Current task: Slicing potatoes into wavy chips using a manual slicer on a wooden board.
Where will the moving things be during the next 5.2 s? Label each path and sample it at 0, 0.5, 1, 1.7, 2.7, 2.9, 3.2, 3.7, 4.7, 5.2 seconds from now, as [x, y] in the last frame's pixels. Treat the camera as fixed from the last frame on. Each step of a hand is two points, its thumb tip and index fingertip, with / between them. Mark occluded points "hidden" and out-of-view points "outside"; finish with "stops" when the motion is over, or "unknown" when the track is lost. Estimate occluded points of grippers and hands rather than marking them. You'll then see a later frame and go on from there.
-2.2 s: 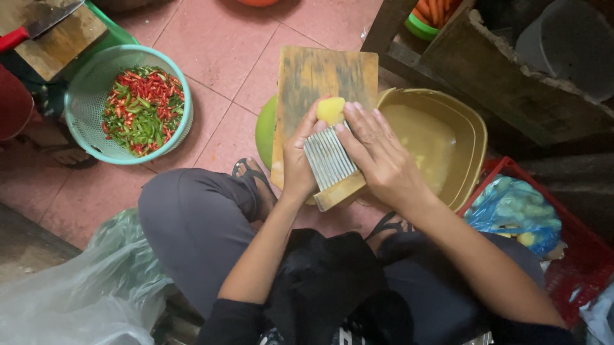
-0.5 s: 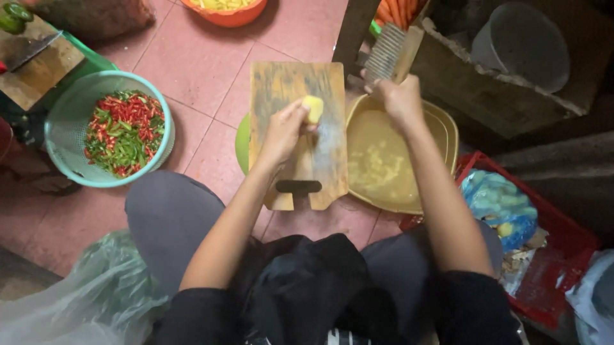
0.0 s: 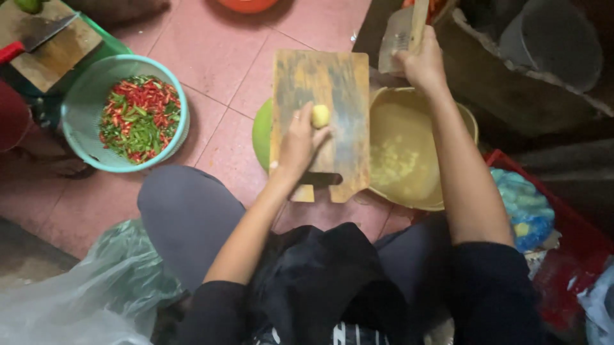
wavy steel slicer with wooden handle: [404, 36] [334, 83] [317, 88] [326, 93] [310, 93] [324, 89] [395, 88] [339, 129] [389, 102] [345, 130]
peeled yellow potato: [320, 116] [320, 119] [313, 112] [323, 120] [321, 115] [321, 115] [338, 121] [327, 142] [339, 112] [300, 112]
left hand: [328, 127]/[312, 101] [319, 121]/[315, 115] [317, 118]/[315, 114] [328, 129]/[320, 110] [318, 120]/[314, 110] [317, 118]/[314, 104] [323, 132]/[331, 115] [324, 152]/[321, 135] [329, 107]/[336, 94] [314, 117]/[298, 106]
right hand: [393, 52]/[411, 26] [339, 98]/[346, 66] [327, 104]/[329, 74] [330, 108]/[334, 82] [325, 109]/[324, 84] [333, 105]/[336, 81] [394, 92]/[410, 64] [348, 144]/[350, 124] [385, 113]/[400, 88] [351, 144]/[356, 129]

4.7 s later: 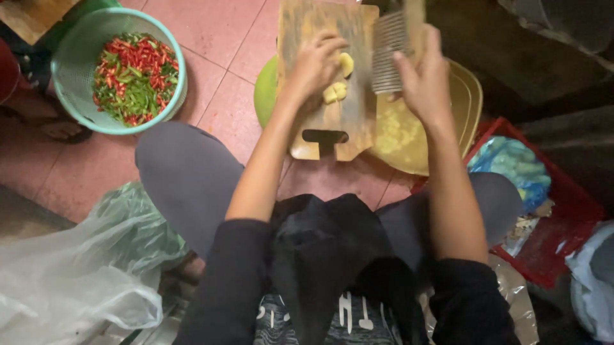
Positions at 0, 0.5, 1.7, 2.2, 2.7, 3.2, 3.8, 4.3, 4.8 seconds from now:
wavy steel slicer with wooden handle: [397, 48] [349, 84] [322, 66] [362, 67] [324, 69] [418, 40] outside outside outside
peeled yellow potato: [343, 65] [303, 62] [322, 99] [331, 93] [321, 104] [339, 86] hidden hidden [336, 93]
left hand: [333, 60]/[341, 45] [317, 68]/[301, 55] [317, 104]/[314, 93] [325, 108]/[323, 88] [322, 105]/[321, 93] [353, 107]/[340, 56] [348, 87]/[347, 76] [354, 83]/[348, 76] [350, 86]/[340, 86]
right hand: [392, 60]/[409, 33] [354, 98]/[360, 83] [330, 78]/[335, 56] [366, 71]/[376, 51] [330, 85]/[334, 66] [417, 50]/[427, 26] outside outside outside

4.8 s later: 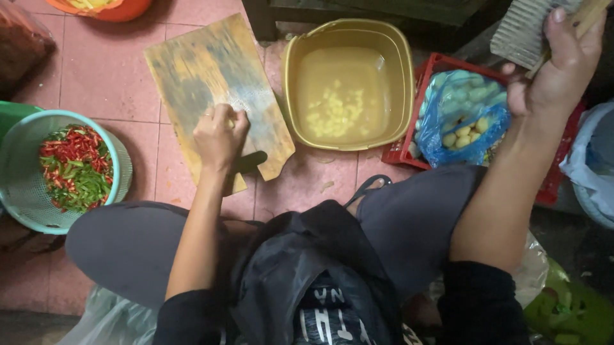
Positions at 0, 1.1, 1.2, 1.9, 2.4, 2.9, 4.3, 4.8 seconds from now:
wavy steel slicer with wooden handle: [537, 31] [545, 27] [544, 26] [577, 22] [576, 50] [595, 37] [612, 12] [587, 45]
left hand: [241, 110]/[231, 115] [322, 112]/[318, 104] [321, 109]/[316, 104] [265, 34]/[263, 33] [366, 43]/[362, 30] [427, 158]/[426, 158] [450, 145]/[463, 129] [485, 154]/[478, 133]
right hand: [556, 26]/outside [552, 44]/[553, 29] [550, 43]/[556, 25] [582, 32]/outside [585, 48]/outside [606, 35]/outside [603, 35]/outside [597, 62]/outside

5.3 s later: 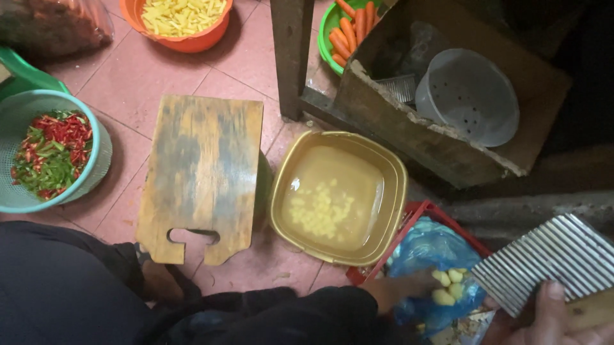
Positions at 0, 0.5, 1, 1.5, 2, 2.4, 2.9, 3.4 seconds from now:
wavy steel slicer with wooden handle: [549, 268] [553, 261] [560, 262] [498, 188] [362, 117] [338, 115] [340, 116] [350, 117]
small round peeled potato: hidden hidden hidden [165, 98] [162, 88] [137, 85] stops
small oval peeled potato: [443, 297] [449, 285] [453, 290] [195, 115] [194, 111] [192, 125] stops
left hand: [440, 299]/[451, 293] [450, 302]/[446, 291] [459, 294]/[452, 287] [207, 123]/[191, 102] [211, 131]/[197, 94] [196, 144]/[174, 114] [178, 120]/[148, 95] [112, 119]/[96, 110]
right hand: [550, 294]/[604, 298] [547, 278]/[582, 276] [544, 284]/[594, 274] [514, 212]/[504, 203] [359, 122]/[378, 109] [335, 117]/[348, 107] [336, 118]/[349, 107] [345, 120]/[362, 107]

